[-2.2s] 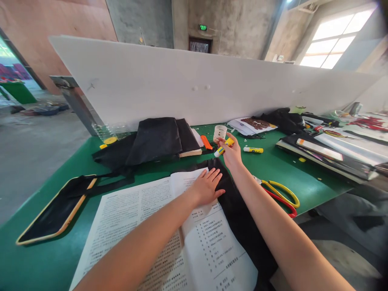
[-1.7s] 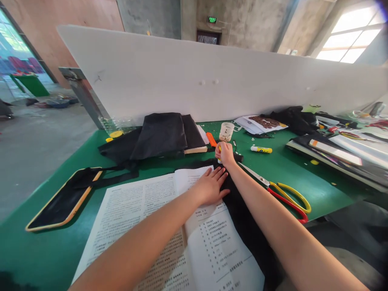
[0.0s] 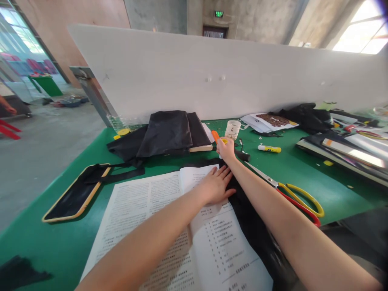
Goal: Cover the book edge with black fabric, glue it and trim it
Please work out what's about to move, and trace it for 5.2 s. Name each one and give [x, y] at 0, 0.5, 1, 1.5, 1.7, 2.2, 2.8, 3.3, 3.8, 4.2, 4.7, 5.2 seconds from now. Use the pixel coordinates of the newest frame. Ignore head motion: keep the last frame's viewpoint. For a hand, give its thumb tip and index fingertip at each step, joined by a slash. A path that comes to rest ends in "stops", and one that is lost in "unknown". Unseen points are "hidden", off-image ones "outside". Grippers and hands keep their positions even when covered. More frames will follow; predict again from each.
yellow glue stick: hidden hidden [227, 150] [228, 146] [240, 145] [240, 144] [237, 149] [227, 150] [219, 158] [219, 154] [224, 152] [233, 146]

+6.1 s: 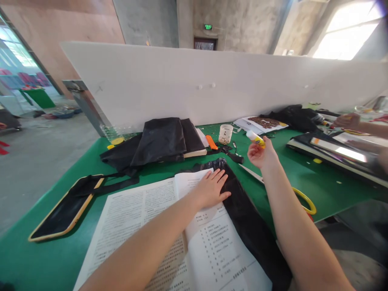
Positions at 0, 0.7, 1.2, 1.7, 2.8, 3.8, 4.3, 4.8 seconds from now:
yellow glue stick: [256, 139] [248, 152] stops
left hand: [231, 193]/[228, 176] [232, 193]/[228, 175] [232, 193]/[228, 176] [232, 193]/[227, 176] [231, 193]/[229, 176] [231, 193]/[219, 172] stops
right hand: [262, 137]/[255, 141] [239, 156]/[248, 153] [228, 156]/[219, 152] [223, 165]/[215, 161] [227, 167]/[219, 170] [217, 148]/[218, 157] [230, 146]/[230, 155] [221, 144]/[226, 155]

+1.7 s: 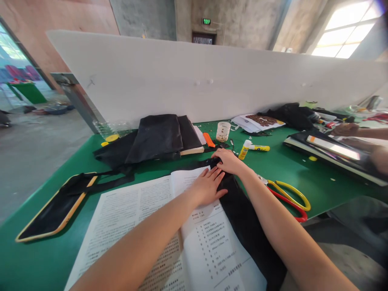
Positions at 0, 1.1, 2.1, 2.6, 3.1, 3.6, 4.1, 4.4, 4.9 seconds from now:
black fabric cover: [246, 220] [246, 220] [246, 220] [246, 220] [246, 220] [247, 223] [246, 221] [247, 223] [244, 229]
left hand: [229, 191]/[224, 174] [228, 191]/[226, 174] [228, 190]/[216, 169] [227, 190]/[216, 169] [228, 190]/[216, 170] [219, 178]/[212, 169] [201, 186]/[194, 173] [201, 186]/[196, 176] [200, 187]/[194, 182]
right hand: [220, 162]/[213, 159] [224, 165]/[217, 168] [214, 145]/[215, 154] [227, 143]/[227, 152] [218, 141]/[223, 152] [207, 151]/[207, 150] [206, 152]/[207, 150] [205, 152]/[207, 156] [180, 151]/[180, 153]

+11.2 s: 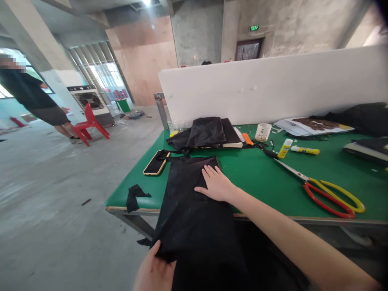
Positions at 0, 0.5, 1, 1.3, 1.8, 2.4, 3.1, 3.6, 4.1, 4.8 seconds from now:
black fabric cover: [197, 222] [194, 218] [208, 208] stops
smartphone in yellow case: [156, 163] [156, 163] [156, 163] [156, 163] [156, 163] [156, 163] [157, 162] [152, 154] [161, 156] [160, 158]
right hand: [195, 188]/[203, 169] [182, 180]/[189, 164] [183, 179]/[189, 164] [184, 179]/[190, 164] [194, 167]/[198, 155] [198, 170]/[202, 157] [194, 168]/[189, 162] [167, 152]/[163, 155] stops

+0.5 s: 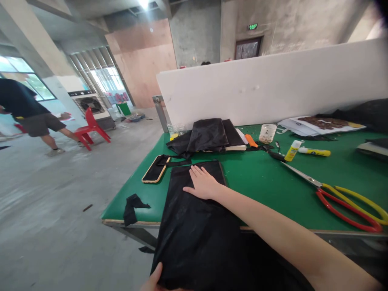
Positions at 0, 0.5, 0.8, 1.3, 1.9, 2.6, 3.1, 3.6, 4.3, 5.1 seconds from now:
black fabric cover: [197, 228] [212, 216] stops
smartphone in yellow case: [156, 170] [156, 170] [156, 170] [156, 170] [156, 170] [156, 168] [150, 161] [160, 162] stops
right hand: [183, 188]/[190, 170] [184, 187]/[190, 169] [184, 187]/[191, 170] [195, 174]/[200, 160] [200, 176]/[204, 162] [195, 175]/[190, 168] [167, 158]/[162, 161] [167, 156]/[167, 159] stops

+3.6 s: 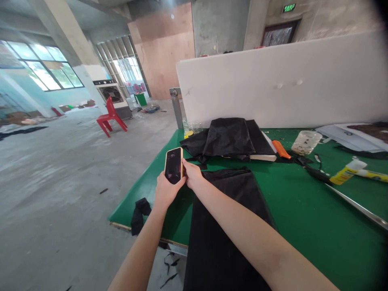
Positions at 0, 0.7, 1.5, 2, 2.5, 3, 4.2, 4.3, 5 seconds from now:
black fabric cover: [227, 236] [227, 236] [227, 236] [227, 236] [227, 236] [227, 236] [248, 230] stops
smartphone in yellow case: [173, 166] [173, 168] [173, 168] [174, 170] [171, 172] stops
left hand: [184, 178]/[171, 173] [183, 182]/[164, 170] [184, 181]/[166, 170] [183, 181]/[161, 171] [178, 183]/[159, 172] [199, 216]/[192, 195] [258, 171]/[256, 169] [255, 170]/[255, 170] [246, 167]/[244, 173]
right hand: [182, 159]/[181, 163] [184, 161]/[177, 163] [183, 160]/[178, 162] [184, 158]/[177, 163] [179, 150]/[178, 151] [267, 167]/[262, 164] [277, 168]/[269, 169] [276, 169]/[267, 170] [267, 172]/[259, 171]

